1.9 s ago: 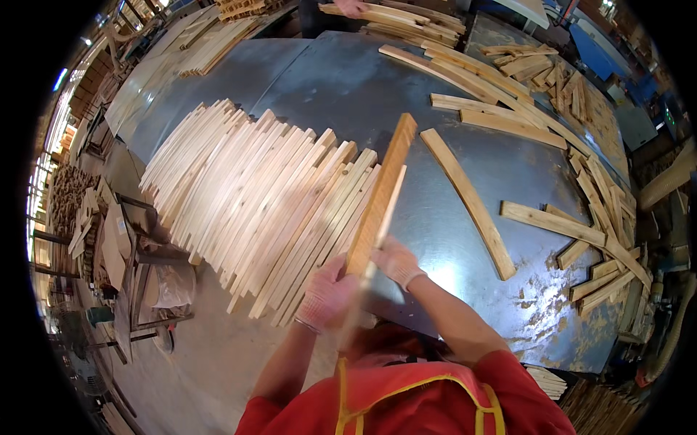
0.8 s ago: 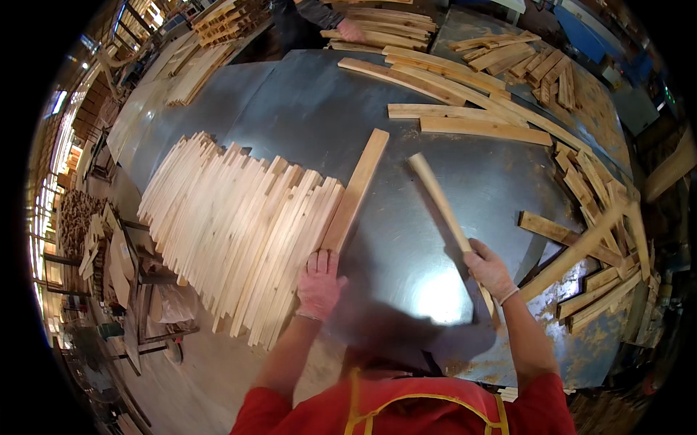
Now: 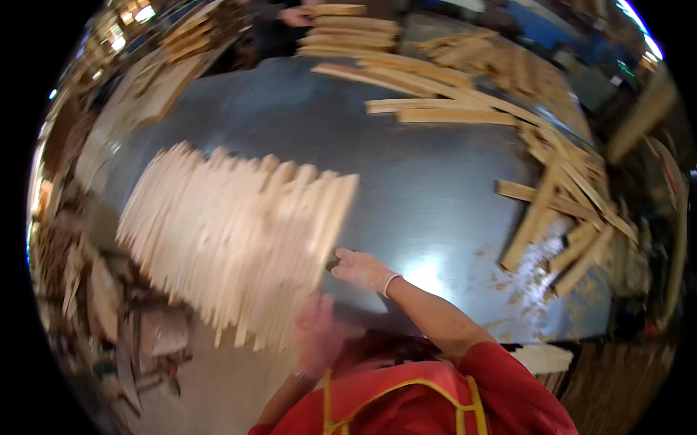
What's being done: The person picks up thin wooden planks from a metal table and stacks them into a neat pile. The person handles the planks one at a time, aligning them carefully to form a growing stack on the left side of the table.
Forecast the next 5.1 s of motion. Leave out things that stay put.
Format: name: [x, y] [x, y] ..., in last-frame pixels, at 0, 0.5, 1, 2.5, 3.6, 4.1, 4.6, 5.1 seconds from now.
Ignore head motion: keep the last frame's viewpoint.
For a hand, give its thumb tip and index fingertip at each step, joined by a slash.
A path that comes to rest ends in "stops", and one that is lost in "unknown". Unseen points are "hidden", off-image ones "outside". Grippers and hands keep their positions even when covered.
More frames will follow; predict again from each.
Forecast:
tan wooden plank: [534, 217] [519, 222] [462, 224] [346, 254] hidden hidden hidden hidden
pale wooden plank: [333, 234] [313, 243] [313, 243] hidden hidden hidden hidden hidden
golden wooden plank: [544, 200] [544, 200] [544, 200] [544, 200] [356, 214] [333, 266] [308, 261] [305, 264]
pale wooden plank: hidden hidden hidden [515, 179] [363, 246] [355, 244] stops
left hand: [337, 327]/[326, 298] [380, 311]/[377, 278] [412, 285]/[408, 255] [425, 319]/[420, 283] [354, 293]/[348, 274] [336, 278]/[340, 255] [347, 277]/[333, 244] [347, 301]/[336, 271]
right hand: [333, 269]/[341, 259] [468, 271]/[483, 258] [568, 254]/[572, 259] [538, 210]/[540, 186] [370, 301]/[356, 283] [400, 265]/[383, 238] [480, 214]/[482, 189] [491, 217]/[492, 197]

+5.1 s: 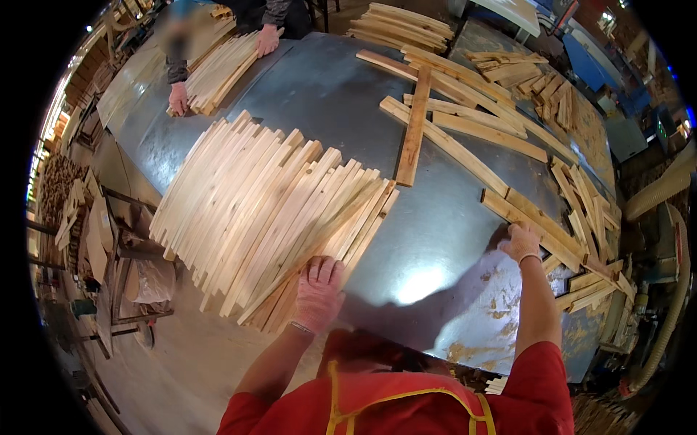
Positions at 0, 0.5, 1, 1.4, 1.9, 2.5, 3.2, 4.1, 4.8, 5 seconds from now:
reddish-brown wooden plank: [414, 125] [414, 125] [414, 125] [414, 125] [413, 118] [409, 131] [430, 176] [341, 243] hidden hidden
pale wooden plank: [444, 145] [444, 145] [444, 145] [444, 145] [444, 145] [444, 145] [412, 178] [332, 237] hidden hidden
tan wooden plank: [530, 228] [528, 229] [475, 245] [344, 254] [338, 253] [340, 251] hidden hidden hidden hidden
knotty wooden plank: hidden [357, 247] [266, 215] [246, 226] stops
pinkish wooden plank: hidden hidden hidden hidden hidden hidden hidden [549, 206] [489, 223] [421, 231]
left hand: [344, 296]/[341, 263] [344, 296]/[346, 270] [257, 269]/[250, 236] [350, 301]/[352, 272] [330, 289]/[337, 272] [329, 291]/[335, 269] [329, 291]/[333, 265] [330, 279]/[327, 247] [363, 283]/[363, 250] [405, 289]/[394, 262]
right hand: [505, 249]/[511, 229] [502, 236]/[508, 211] [469, 230]/[471, 235] [360, 257]/[359, 265] [408, 159]/[415, 139] [468, 238]/[470, 227] [423, 251]/[435, 228] [553, 227]/[569, 208] [483, 290]/[487, 281] [399, 324]/[403, 304]

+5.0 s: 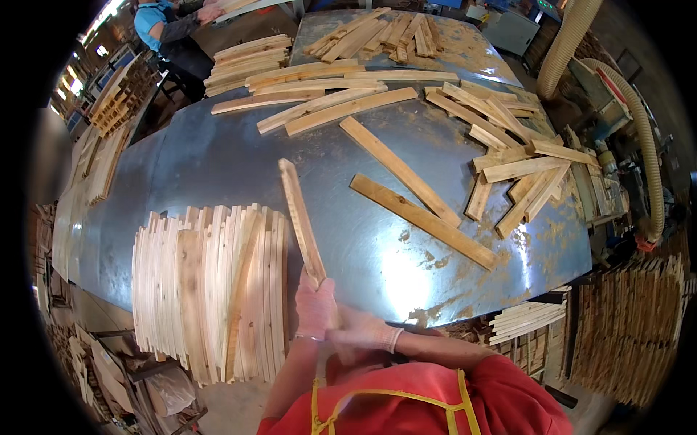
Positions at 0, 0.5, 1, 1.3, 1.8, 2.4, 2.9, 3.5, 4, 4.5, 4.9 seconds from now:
pinkish wooden plank: [306, 234] [285, 290] [285, 301] [285, 301] hidden hidden hidden hidden hidden hidden hidden
tan wooden plank: [401, 171] [396, 173] [370, 227] [327, 269] [292, 301] hidden hidden hidden hidden hidden hidden
golden knotty wooden plank: [423, 221] [388, 190] [360, 227] [316, 273] [283, 301] hidden hidden hidden hidden hidden hidden
pale wooden plank: hidden hidden [467, 148] [467, 148] [467, 148] [461, 168] [347, 234] [288, 296] hidden hidden hidden
golden wooden plank: hidden hidden hidden hidden [466, 143] [438, 169] [376, 233] [305, 293] [314, 280] hidden hidden
pair of wooden planks: hidden hidden hidden hidden hidden hidden [488, 150] [488, 150] [488, 150] [443, 177] [386, 264]
left hand: [332, 289]/[314, 270] [310, 323]/[291, 299] [370, 305]/[364, 288] [336, 358]/[315, 340] [348, 317]/[329, 292] [339, 312]/[321, 290] [369, 301]/[362, 286] [329, 339]/[309, 316] [409, 293]/[403, 264] [416, 300]/[403, 270] [392, 335]/[382, 311]
right hand: [338, 322]/[338, 302] [438, 232]/[448, 213] [372, 269]/[374, 249] [340, 286]/[346, 265] [374, 234]/[375, 211] [462, 185]/[444, 162] [375, 225]/[369, 223] [357, 275]/[359, 265] [467, 216]/[460, 206] [454, 197]/[450, 182] [384, 297]/[383, 281]

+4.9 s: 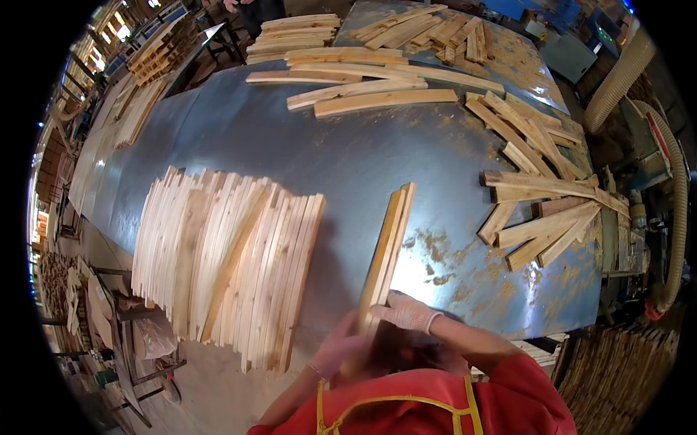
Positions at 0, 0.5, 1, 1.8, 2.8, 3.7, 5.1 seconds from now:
pair of wooden planks: [384, 266] [304, 280] [304, 280] hidden hidden hidden hidden
pair of wooden planks: [534, 183] [534, 183] [534, 183] [479, 205] [311, 281] [311, 281] hidden
pale wooden plank: hidden hidden [561, 228] [561, 228] [546, 242] [408, 279] [317, 270]
tan wooden plank: hidden hidden [549, 197] [549, 197] [549, 197] [488, 225] [329, 270]
golden wooden plank: hidden hidden hidden [504, 136] [504, 136] [504, 136] [435, 121]
left hand: [370, 340]/[369, 312] [342, 350]/[329, 320] [411, 312]/[411, 276] [407, 322]/[393, 289] [387, 334]/[378, 302] [370, 348]/[371, 333] [316, 324]/[307, 301]
right hand: [373, 299]/[378, 283] [370, 276]/[374, 258] [479, 249]/[476, 235] [460, 226]/[465, 206] [516, 259]/[517, 242] [474, 209]/[471, 205] [451, 153]/[460, 128]

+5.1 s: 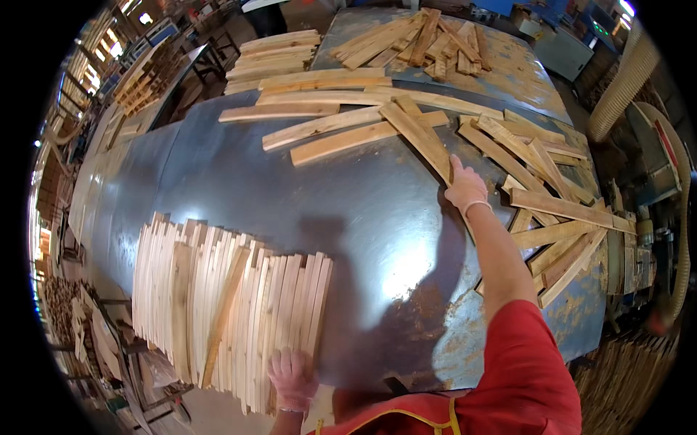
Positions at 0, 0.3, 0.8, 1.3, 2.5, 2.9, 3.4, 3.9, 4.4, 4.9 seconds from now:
golden wooden plank: [425, 150] [411, 235] [327, 326] [218, 302] [229, 311] stops
tan wooden plank: [433, 141] [432, 238] [362, 332] [324, 338] hidden hidden hidden hidden hidden hidden
pale wooden plank: hidden [482, 201] [482, 201] [482, 201] [358, 335] [370, 292] [346, 314] stops
pinkish wooden plank: hidden hidden hidden [548, 221] [330, 305] [337, 324] [230, 341] [226, 360] stops
golden wooden plank: hidden hidden hidden [513, 302] [513, 302] [513, 302] [519, 283] [390, 306] [340, 343] [339, 347]
small bunch of wooden planks: hidden hidden hidden hidden hidden hidden hidden [274, 340] [281, 338] [252, 355]
left hand: [309, 373]/[298, 353] [333, 371]/[317, 348] [316, 403]/[318, 373] [218, 374]/[203, 357] [356, 389]/[329, 360] [352, 387]/[327, 355] [232, 372]/[213, 351] [293, 394]/[270, 377] [278, 399]/[286, 396] [252, 410]/[260, 387]
right hand: [443, 190]/[453, 160] [415, 272]/[413, 246] [344, 362]/[352, 343] [439, 280]/[447, 256] [335, 321]/[347, 299] [335, 315]/[344, 300] [514, 284]/[512, 261] [400, 266]/[404, 271] [355, 318]/[371, 294] [349, 331]/[350, 306]

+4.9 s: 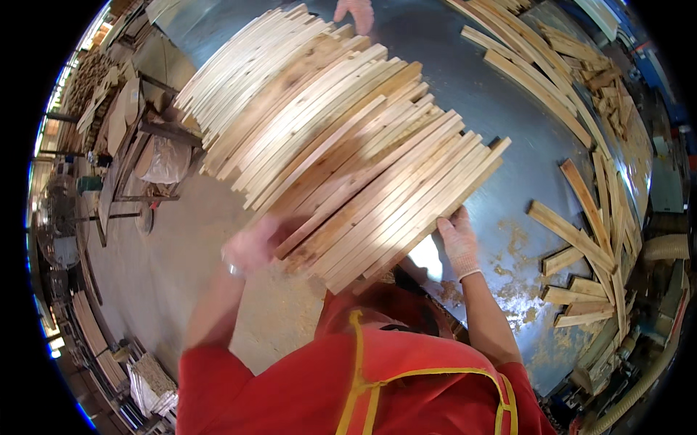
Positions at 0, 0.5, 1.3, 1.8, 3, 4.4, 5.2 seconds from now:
small bunch of wooden planks: [354, 174] [361, 152] [348, 171] stops
golden wooden plank: [572, 234] [539, 211] [439, 221] [442, 218] [428, 205] hidden hidden
golden wooden plank: hidden hidden hidden [604, 233] [558, 190] hidden hidden
bundle of wooden planks: hidden [418, 200] [418, 200] [424, 197] [413, 195] [637, 132] [415, 231]
left hand: [306, 236]/[319, 217] [301, 208]/[299, 161] [369, 256]/[365, 221] [412, 255]/[415, 224] [389, 263]/[396, 227] [511, 146]/[500, 84] [360, 218]/[374, 203]
right hand: [441, 220]/[449, 201] [551, 236]/[559, 210] [449, 217]/[455, 217] [486, 168]/[486, 149] [543, 204]/[551, 189] [590, 165]/[603, 141] [436, 257]/[449, 238]

